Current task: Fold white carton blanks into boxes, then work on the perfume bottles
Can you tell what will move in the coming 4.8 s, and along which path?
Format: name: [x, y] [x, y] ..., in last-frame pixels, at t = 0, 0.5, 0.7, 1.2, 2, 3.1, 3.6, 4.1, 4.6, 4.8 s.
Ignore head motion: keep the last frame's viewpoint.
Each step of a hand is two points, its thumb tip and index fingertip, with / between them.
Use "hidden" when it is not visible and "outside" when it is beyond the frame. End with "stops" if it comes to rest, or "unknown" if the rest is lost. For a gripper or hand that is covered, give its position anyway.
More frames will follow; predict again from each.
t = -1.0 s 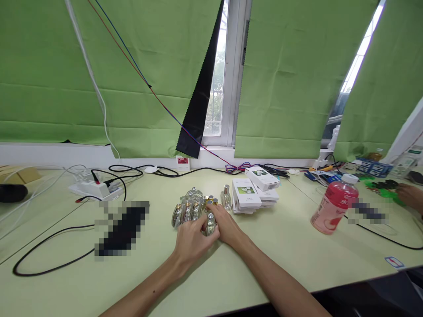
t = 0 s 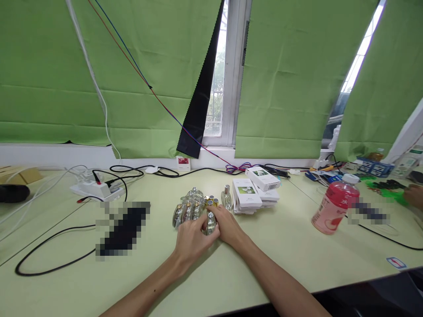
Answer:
clear glass perfume bottle: [210, 224] [209, 221] [209, 220] [208, 216] stops
left hand: [213, 224]/[204, 233] [212, 223]/[204, 231] [211, 222]/[204, 229] [211, 219]/[203, 227] stops
right hand: [216, 225]/[204, 213] [219, 222]/[208, 215] [220, 220]/[209, 216] [218, 214]/[210, 209] [219, 203]/[212, 198] [212, 203]/[205, 200] [209, 205]/[203, 206] stops

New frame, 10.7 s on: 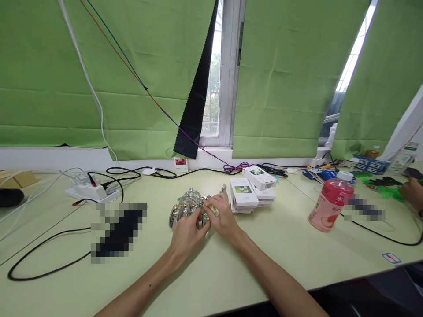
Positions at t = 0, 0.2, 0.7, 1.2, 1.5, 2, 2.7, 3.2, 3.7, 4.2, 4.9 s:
right hand: [206, 206]/[203, 211] [206, 206]/[204, 211] [206, 206]/[203, 211] [206, 206]/[203, 211] [206, 206]/[203, 211] [207, 206]/[202, 209] [207, 207]/[203, 202] [207, 207]/[203, 202] [206, 208]/[203, 202] [208, 205]/[205, 200] [215, 211]/[206, 200]

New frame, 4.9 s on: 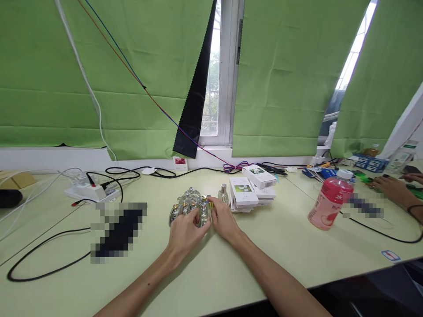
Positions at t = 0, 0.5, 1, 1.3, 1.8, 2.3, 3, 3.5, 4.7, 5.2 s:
silver perfume cap: [204, 200] [204, 201] [205, 202] [207, 205] [210, 207] [213, 207] [216, 202] [218, 200] [216, 208] [216, 209]
right hand: [215, 210]/[205, 199] [213, 211]/[204, 201] [213, 213]/[203, 202] [212, 213]/[203, 205] [214, 213]/[206, 204] [213, 212]/[209, 202] [212, 202]/[210, 196] [214, 198]/[212, 194] [217, 194]/[219, 204] [216, 193]/[219, 207]

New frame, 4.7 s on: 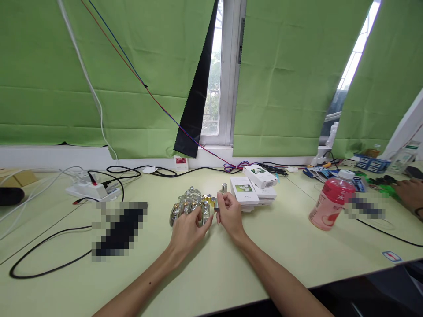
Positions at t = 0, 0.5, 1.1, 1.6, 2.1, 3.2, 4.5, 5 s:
silver perfume cap: [217, 207] [217, 208] [213, 213] [213, 214] [217, 208] [217, 201] [217, 193] [216, 192]
left hand: [210, 216]/[199, 225] [211, 216]/[199, 225] [208, 218]/[199, 225] [209, 218]/[199, 224] [210, 216]/[199, 224] [210, 216]/[202, 206] [210, 219]/[205, 205] [211, 218]/[207, 204]
right hand: [218, 193]/[220, 204] [217, 193]/[220, 206] [212, 196]/[217, 209] [212, 197]/[212, 205] [219, 192]/[221, 197] [221, 194]/[216, 197] [216, 198]/[216, 187] [217, 197]/[216, 187]

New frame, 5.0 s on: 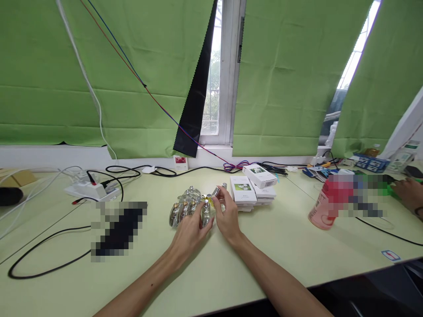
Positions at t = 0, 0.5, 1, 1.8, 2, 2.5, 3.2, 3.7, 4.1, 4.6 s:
silver perfume cap: [216, 192] [213, 193] [212, 195] [210, 197] stops
right hand: [216, 197]/[215, 187] [215, 198]/[213, 187] [212, 200]/[210, 189] [210, 202]/[207, 190] [209, 202]/[206, 191] [208, 204]/[204, 194] stops

